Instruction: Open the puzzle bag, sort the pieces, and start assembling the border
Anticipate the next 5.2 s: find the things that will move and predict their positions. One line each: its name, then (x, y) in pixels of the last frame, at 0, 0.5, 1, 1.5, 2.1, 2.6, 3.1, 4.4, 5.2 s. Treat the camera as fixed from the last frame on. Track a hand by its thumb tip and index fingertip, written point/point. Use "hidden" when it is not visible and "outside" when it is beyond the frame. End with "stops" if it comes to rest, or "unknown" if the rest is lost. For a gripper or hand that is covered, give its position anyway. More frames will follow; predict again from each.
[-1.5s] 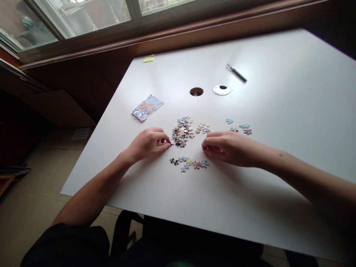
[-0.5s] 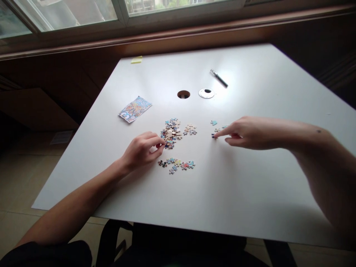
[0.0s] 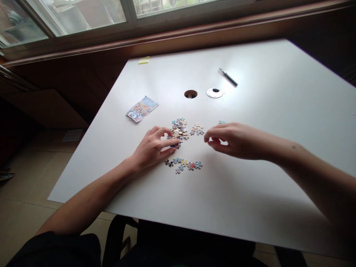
dark reddish puzzle piece: (176, 146) (170, 154) (170, 160) (170, 160) (170, 160) (170, 160) hidden hidden hidden
light blue puzzle piece: hidden hidden (170, 141) (178, 148) (215, 138) (229, 134) hidden hidden hidden
pink and orange puzzle piece: hidden hidden hidden hidden hidden (166, 140) (175, 154) (176, 158) hidden
navy and white puzzle piece: hidden hidden hidden hidden hidden hidden hidden (163, 136) (170, 154)
left hand: (174, 148)/(179, 143) (168, 155)/(173, 154) (168, 144)/(170, 140) (174, 150)/(177, 145) (170, 146)/(174, 146) (167, 143)/(168, 139) (171, 153)/(176, 151) (163, 140)/(165, 135) (165, 150)/(167, 151)
right hand: (211, 146)/(209, 149) (205, 151)/(204, 155) (204, 153)/(204, 157) (201, 153)/(193, 152) (234, 139)/(215, 142) (234, 134)/(227, 137) (225, 143)/(220, 146) (224, 145)/(220, 150) (224, 146)/(220, 150)

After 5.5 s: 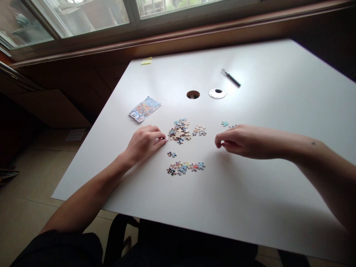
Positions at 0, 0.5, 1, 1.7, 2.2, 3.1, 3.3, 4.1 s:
navy and white puzzle piece: (172, 154) (172, 154) (173, 154) (174, 161) stops
dark blue patterned puzzle piece: hidden hidden (189, 155) (192, 158) (192, 159) (190, 163) stops
left hand: (166, 140)/(165, 140) (177, 160)/(181, 146) (173, 156)/(172, 153) (176, 162)/(173, 159) (167, 147)/(166, 143) (173, 151)/(177, 149) (173, 146)/(181, 138) (180, 148)/(178, 149)
right hand: (227, 147)/(223, 151) (225, 148)/(222, 152) (213, 156)/(193, 156) (213, 158)/(195, 160) (213, 158)/(194, 160) (212, 162)/(193, 164) (212, 163)/(192, 164) (208, 158)/(199, 161)

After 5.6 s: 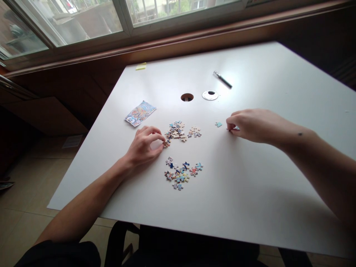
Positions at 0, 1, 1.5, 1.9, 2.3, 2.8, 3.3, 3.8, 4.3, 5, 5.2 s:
teal patterned puzzle piece: (229, 130) (194, 149) (196, 136) (231, 110) (224, 128) (224, 129) hidden hidden hidden hidden hidden
pink puzzle piece: (166, 145) (169, 144) (169, 144) (169, 144) (169, 144) (169, 144) (169, 144) (168, 154) (165, 156) hidden hidden
dark multicolored puzzle piece: hidden hidden hidden hidden hidden hidden (163, 140) (164, 143) (166, 146) (173, 156) (173, 154)
left hand: (162, 144)/(165, 143) (165, 143)/(171, 145) (165, 143)/(171, 145) (165, 143)/(171, 146) (165, 143)/(171, 145) (162, 141)/(168, 142) (159, 140)/(161, 139) (166, 153)/(172, 149) (166, 148)/(169, 146) (171, 158)/(175, 156) (172, 157)/(174, 154)
right hand: (234, 131)/(238, 133) (193, 150)/(194, 148) (197, 138)/(194, 135) (231, 111)/(229, 110) (224, 127)/(222, 125) (224, 125)/(222, 128) (208, 138)/(203, 140) (206, 138)/(201, 140) (205, 138)/(199, 140) (204, 141)/(203, 144) (205, 142)/(199, 141)

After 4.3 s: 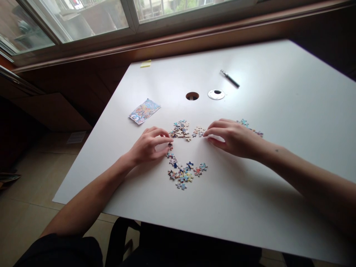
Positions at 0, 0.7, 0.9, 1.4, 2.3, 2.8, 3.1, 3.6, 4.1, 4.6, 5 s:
dark blue patterned puzzle piece: (190, 165) (190, 165) (190, 165) (190, 165) (190, 165) (190, 165) (189, 165) (193, 157) (195, 153) stops
dark multicolored puzzle piece: (170, 145) (177, 155) (177, 153) (181, 154) (181, 154) (181, 154) hidden hidden hidden hidden hidden
pale blue puzzle piece: (204, 134) (204, 139) (205, 141) (209, 141) (228, 128) hidden hidden hidden hidden hidden hidden
left hand: (170, 147)/(173, 145) (175, 157)/(179, 156) (175, 156)/(178, 154) (174, 150)/(178, 150) (170, 144)/(173, 145) (179, 163)/(177, 163) (184, 179)/(182, 178) (184, 177)/(186, 176) (165, 161)/(165, 161) (170, 176)/(170, 172) (160, 169)/(167, 168)
right hand: (211, 139)/(204, 140) (210, 141)/(207, 144) (210, 142)/(203, 141) (213, 142)/(211, 143) (229, 129)/(232, 127) (213, 145)/(212, 148) (194, 166)/(190, 164) (198, 156)/(197, 158) (200, 151)/(200, 152) (199, 158)/(200, 159) (202, 164)/(202, 164)

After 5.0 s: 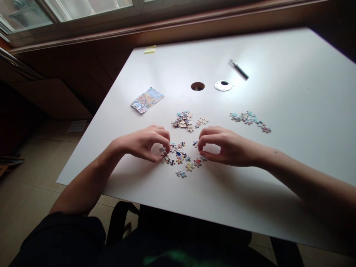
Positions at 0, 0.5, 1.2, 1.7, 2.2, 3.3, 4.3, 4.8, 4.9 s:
green patterned puzzle piece: hidden hidden hidden hidden hidden (179, 129) (224, 128) (239, 126) (240, 127)
left hand: (161, 157)/(168, 157) (158, 152)/(166, 155) (157, 143)/(159, 146) (160, 147)/(159, 148) (171, 148)/(176, 149) (175, 133)/(180, 131) (183, 137)/(189, 137) (173, 129)/(176, 131) (168, 125)/(169, 128)
right hand: (203, 154)/(203, 154) (210, 157)/(209, 159) (216, 152)/(216, 155) (210, 155)/(218, 156) (205, 149)/(197, 149) (207, 138)/(204, 139) (225, 126)/(222, 126) (238, 123)/(238, 124) (239, 123)/(238, 124)

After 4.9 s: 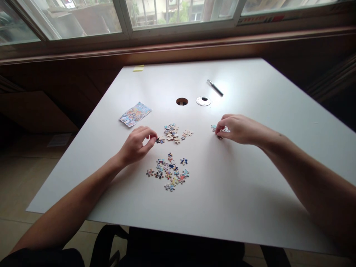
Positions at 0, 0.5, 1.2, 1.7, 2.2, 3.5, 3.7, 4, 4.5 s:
black and blue puzzle piece: (158, 140) (157, 154) (155, 160) (155, 160) (155, 160) (155, 160) (155, 160) (155, 160) hidden
blue and pink puzzle piece: hidden (161, 141) (162, 142) (161, 141) (170, 157) hidden hidden hidden hidden
dark purple puzzle piece: hidden hidden hidden hidden hidden (164, 148) (164, 148) (165, 146) (192, 143)
left hand: (155, 138)/(156, 141) (155, 151)/(155, 152) (159, 143)/(161, 142) (159, 138)/(161, 139) (171, 156)/(171, 156) (163, 148)/(165, 149) (164, 150)/(165, 148) (165, 150)/(167, 148) (167, 152)/(169, 148)
right hand: (218, 134)/(218, 135) (210, 135)/(210, 136) (206, 142)/(204, 143) (197, 144)/(197, 145) (190, 155)/(190, 155) (193, 150)/(190, 152) (192, 151)/(189, 154) (190, 149)/(189, 151) (192, 143)/(193, 142)

